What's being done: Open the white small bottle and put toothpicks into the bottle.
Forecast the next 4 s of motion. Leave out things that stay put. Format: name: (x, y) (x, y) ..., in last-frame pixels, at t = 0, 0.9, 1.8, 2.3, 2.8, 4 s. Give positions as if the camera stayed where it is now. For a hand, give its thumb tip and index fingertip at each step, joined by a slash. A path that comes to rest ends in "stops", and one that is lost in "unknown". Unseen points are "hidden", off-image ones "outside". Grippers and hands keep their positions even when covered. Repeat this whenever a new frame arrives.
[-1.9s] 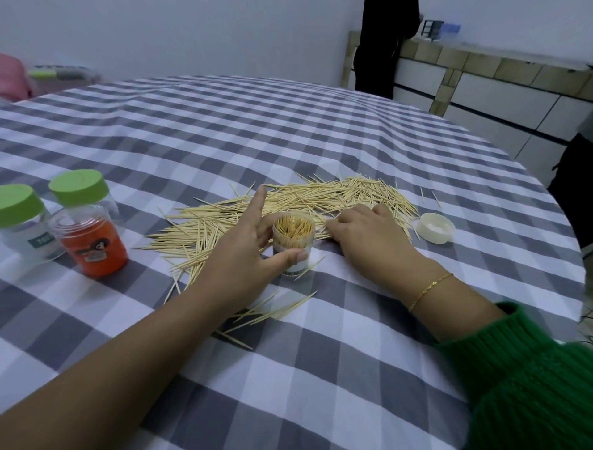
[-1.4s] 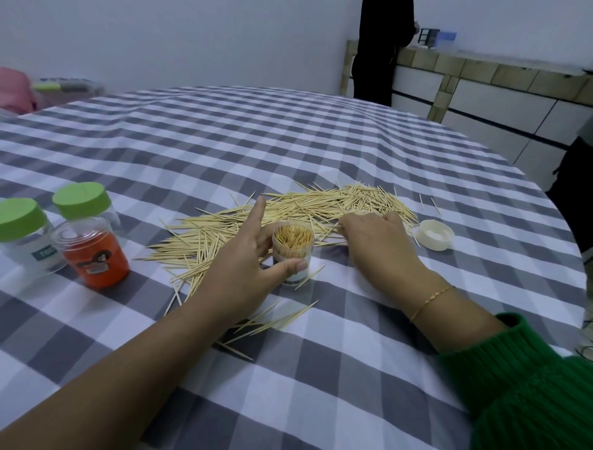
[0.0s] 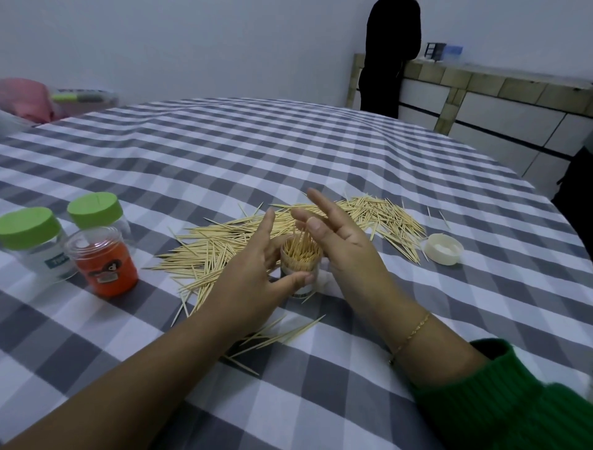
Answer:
bunch of toothpicks: hidden hidden hidden (370, 218) (342, 183) (304, 229)
left hand: (309, 279)/(272, 202) (313, 280)/(273, 199) (310, 280)/(273, 206) (309, 281)/(271, 203) (309, 280)/(273, 206) (307, 262)/(292, 200)
right hand: (307, 221)/(302, 192) (362, 223)/(359, 201) (404, 236)/(399, 232) (368, 218)/(362, 233) (334, 191)/(323, 188) (300, 239)/(287, 244)

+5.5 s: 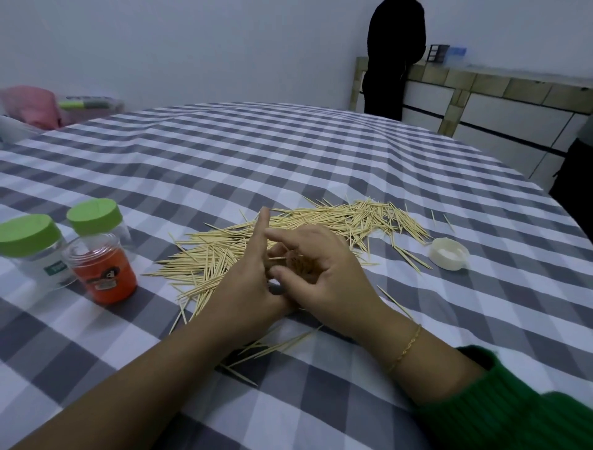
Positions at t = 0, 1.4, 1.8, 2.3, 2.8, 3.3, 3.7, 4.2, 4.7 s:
white bottle cap: (448, 254) (448, 254) (448, 254) (418, 234) (400, 223) (307, 245) stops
left hand: (301, 290)/(266, 201) (311, 289)/(261, 199) (308, 286)/(304, 225) (301, 286)/(327, 252) (306, 287)/(292, 213) (317, 275)/(274, 205) (308, 280)/(272, 208) (312, 281)/(273, 205) (313, 281)/(280, 218)
right hand: (277, 257)/(263, 227) (315, 222)/(298, 243) (314, 230)/(303, 227) (407, 246)/(415, 221) (391, 219)/(410, 190) (287, 266)/(299, 232) (298, 260)/(289, 219) (284, 262)/(316, 193) (288, 258)/(318, 190)

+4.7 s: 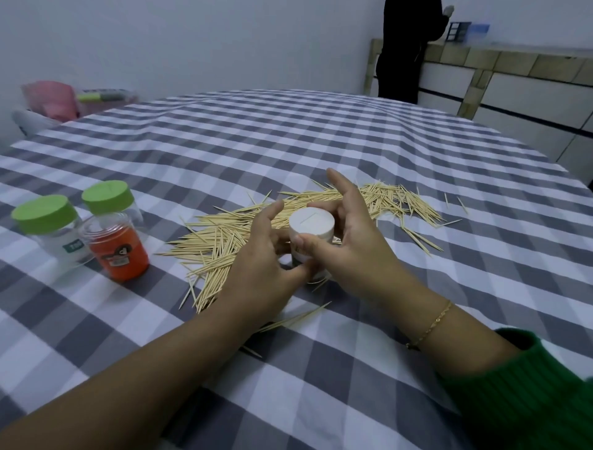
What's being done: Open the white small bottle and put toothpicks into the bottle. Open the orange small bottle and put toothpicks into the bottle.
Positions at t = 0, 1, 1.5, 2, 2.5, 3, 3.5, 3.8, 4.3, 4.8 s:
small clear toothpick bottle with white and green label: (310, 258) (294, 156) stops
white bottle cap: (311, 225) (293, 134) stops
small orange bottle: (123, 258) hidden hidden (110, 263) (167, 249) (297, 250) (309, 256) (312, 254) stops
clear plastic lid with sticker: (111, 236) hidden hidden (109, 231) (163, 218) (301, 222) (313, 232) (337, 209) (349, 259) (347, 263)
left hand: (318, 260)/(286, 198) (279, 154)/(291, 140) (258, 153)/(262, 141) (129, 225)/(134, 189) (189, 232)/(148, 143) (321, 248)/(286, 160) (326, 268)/(288, 191) (324, 272)/(286, 195) (321, 271)/(282, 188) (325, 275)/(287, 188)
right hand: (294, 236)/(323, 168) (286, 142)/(295, 128) (302, 158)/(292, 121) (167, 225)/(114, 186) (170, 221)/(168, 178) (286, 234)/(291, 197) (288, 249)/(299, 202) (326, 211)/(335, 163) (355, 280)/(359, 256) (393, 279)/(403, 284)

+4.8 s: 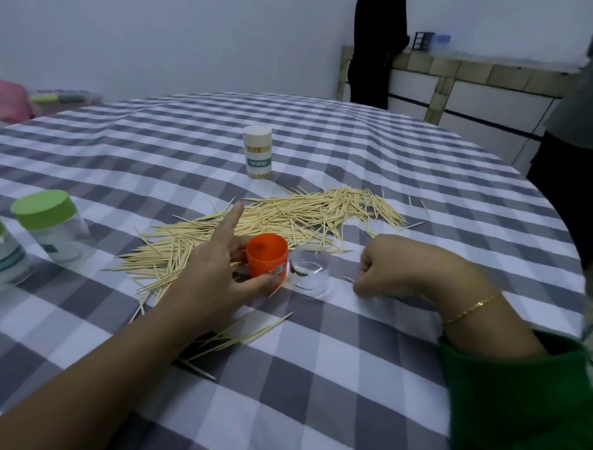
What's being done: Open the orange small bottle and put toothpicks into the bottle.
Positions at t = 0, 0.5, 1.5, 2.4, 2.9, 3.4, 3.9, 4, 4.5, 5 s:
bunch of toothpicks: hidden hidden hidden hidden hidden (358, 186) (302, 188) (289, 197) (274, 227) (261, 254)
left hand: (285, 285)/(246, 194) (285, 285)/(246, 194) (287, 286)/(248, 195) (286, 286)/(249, 195) (287, 288)/(252, 194) (288, 287)/(251, 194) (289, 286)/(251, 197) (289, 285)/(250, 197) (284, 280)/(241, 193) (277, 272)/(243, 194)
right hand: (357, 284)/(368, 288) (402, 201)/(402, 217) (386, 188)/(395, 207) (386, 212)/(388, 209) (386, 210)/(391, 201) (354, 181)/(341, 183) (298, 180)/(280, 180) (282, 189)/(266, 190) (259, 226)/(262, 233) (262, 229)/(245, 231)

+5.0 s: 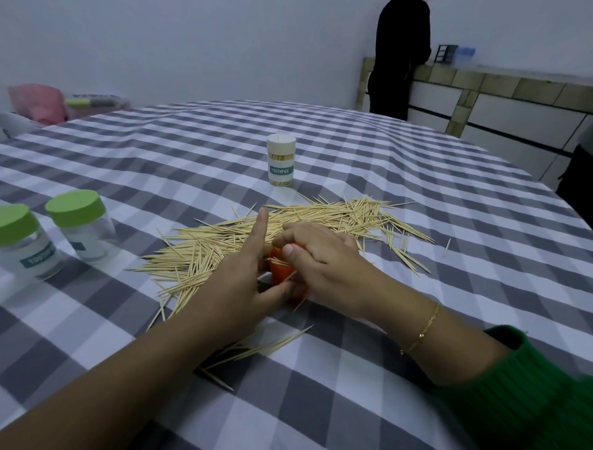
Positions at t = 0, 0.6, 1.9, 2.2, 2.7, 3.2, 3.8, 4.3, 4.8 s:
bunch of toothpicks: hidden hidden hidden hidden hidden hidden hidden (353, 200) (322, 212)
left hand: (297, 283)/(267, 202) (303, 290)/(293, 218) (307, 301)/(292, 217) (307, 300)/(292, 216) (305, 296)/(290, 217) stops
right hand: (285, 238)/(267, 239) (380, 217)/(364, 215) (388, 215)/(389, 225) (349, 224)/(383, 229) (364, 222)/(358, 216) (343, 227)/(368, 226) (368, 213)/(357, 217) (350, 203)/(335, 203) (315, 210)/(300, 214)

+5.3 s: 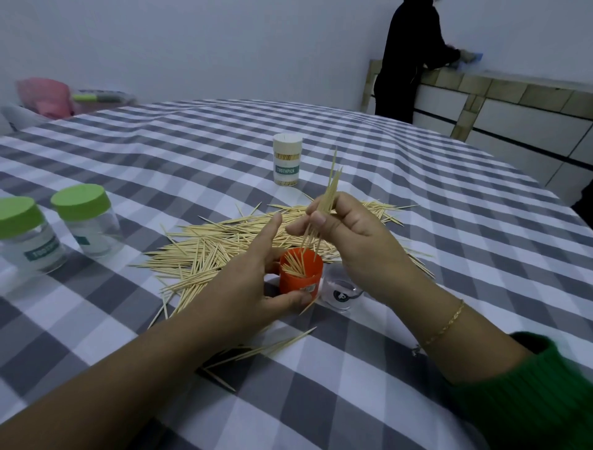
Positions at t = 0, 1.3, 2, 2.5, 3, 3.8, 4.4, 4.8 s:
bunch of toothpicks: (322, 212) (307, 263) hidden hidden hidden hidden hidden hidden
bunch of toothpicks: hidden hidden hidden hidden hidden hidden (363, 198) (323, 217)
right hand: (311, 213)/(301, 215) (410, 240)/(396, 236) (383, 251)/(395, 258) (383, 238)/(372, 237) (373, 234)/(379, 234) (380, 232)/(375, 230) (358, 195)/(347, 196) (315, 214)/(308, 216)

